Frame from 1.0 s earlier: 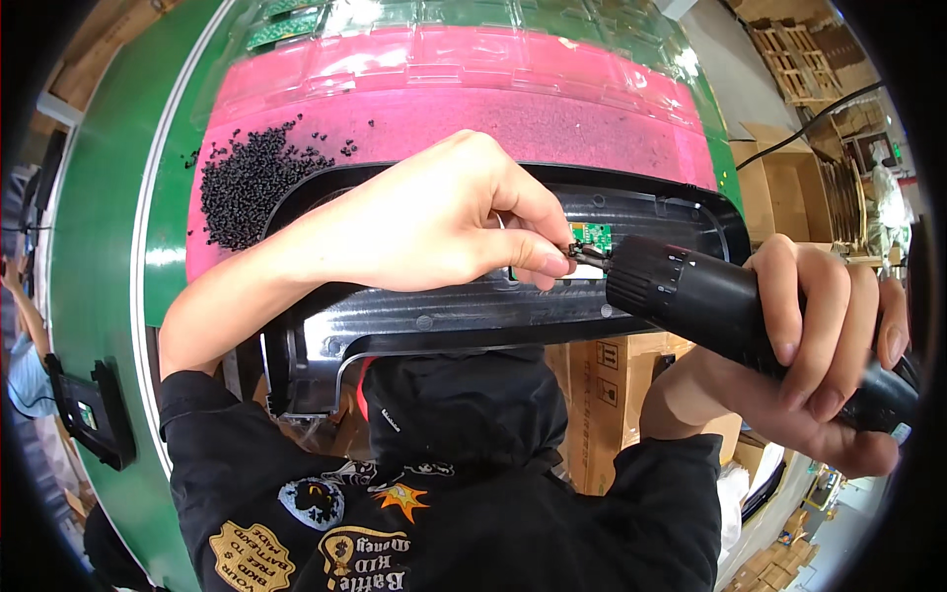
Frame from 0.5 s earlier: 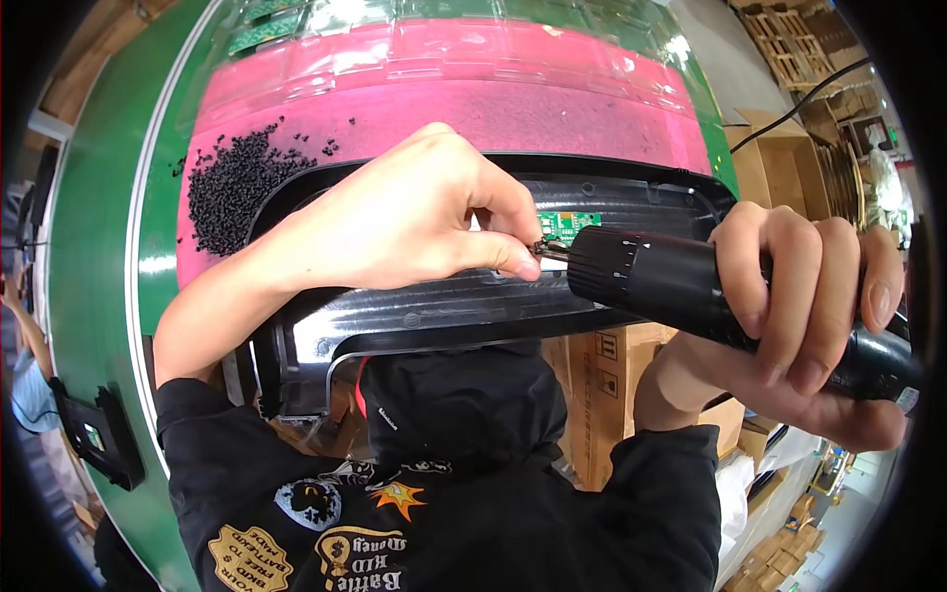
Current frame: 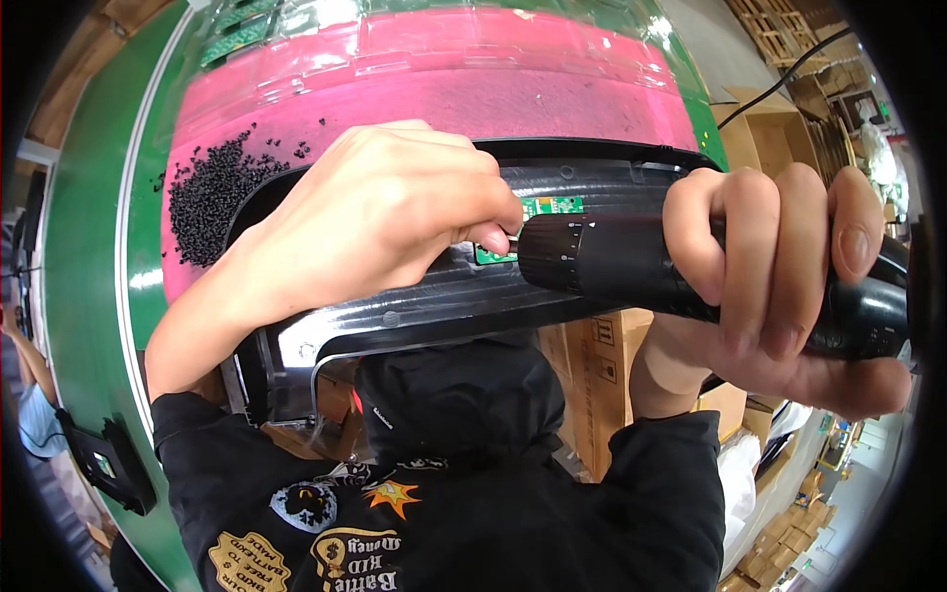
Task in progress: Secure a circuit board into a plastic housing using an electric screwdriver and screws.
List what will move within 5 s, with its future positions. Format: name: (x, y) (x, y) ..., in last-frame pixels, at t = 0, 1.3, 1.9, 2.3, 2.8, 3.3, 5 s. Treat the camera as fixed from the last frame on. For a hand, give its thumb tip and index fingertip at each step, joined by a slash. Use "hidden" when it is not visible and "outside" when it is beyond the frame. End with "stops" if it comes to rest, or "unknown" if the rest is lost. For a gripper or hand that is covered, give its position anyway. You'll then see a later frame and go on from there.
black electric screwdriver: (703, 269) (690, 121) (677, 180) (641, 188) (618, 181) (513, 67) (435, 184)
left hand: (474, 230)/(492, 213) (438, 222)/(444, 213) (459, 219)/(464, 195) (442, 219)/(442, 191) (425, 216)/(423, 184) (392, 197)/(380, 179) (407, 179)/(390, 169)
right hand: (865, 414)/(872, 260) (787, 91)/(675, 65) (882, 250)/(804, 120) (891, 366)/(831, 140) (897, 399)/(818, 104) (782, 34)/outside (668, 574)/(424, 130)

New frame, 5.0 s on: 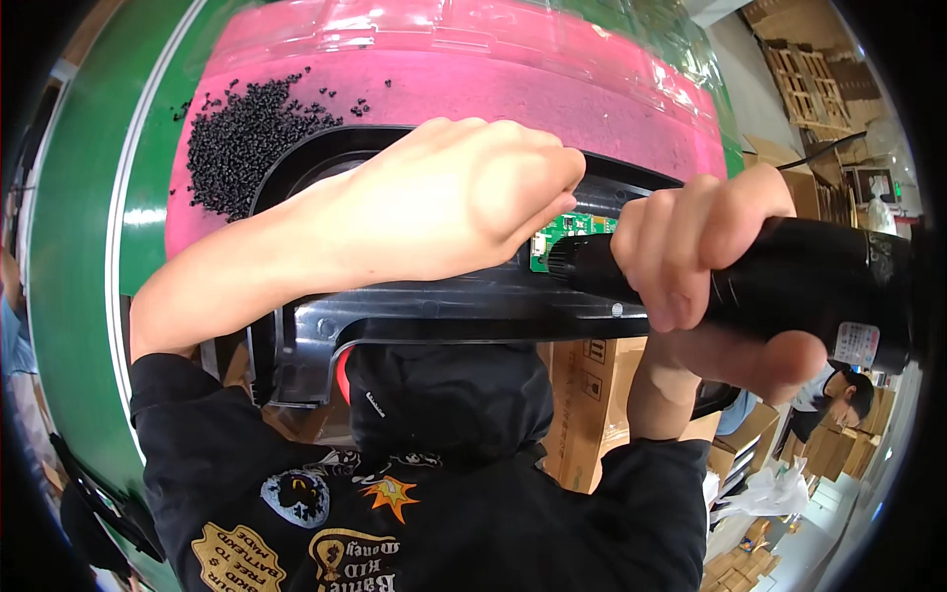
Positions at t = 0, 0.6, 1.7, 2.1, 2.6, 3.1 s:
black electric screwdriver: (740, 281) (754, 325) (781, 335) (772, 329) (770, 333) (783, 322)
left hand: (556, 202)/(537, 186) (555, 264)/(566, 235) (582, 195)/(559, 172) (582, 191)/(562, 172) (596, 235)/(581, 153) (566, 179)/(575, 148)
right hand: (815, 450)/(730, 239) (841, 496)/(853, 337) (860, 410)/(823, 297) (852, 430)/(822, 302) (857, 425)/(828, 301) (857, 398)/(804, 279)

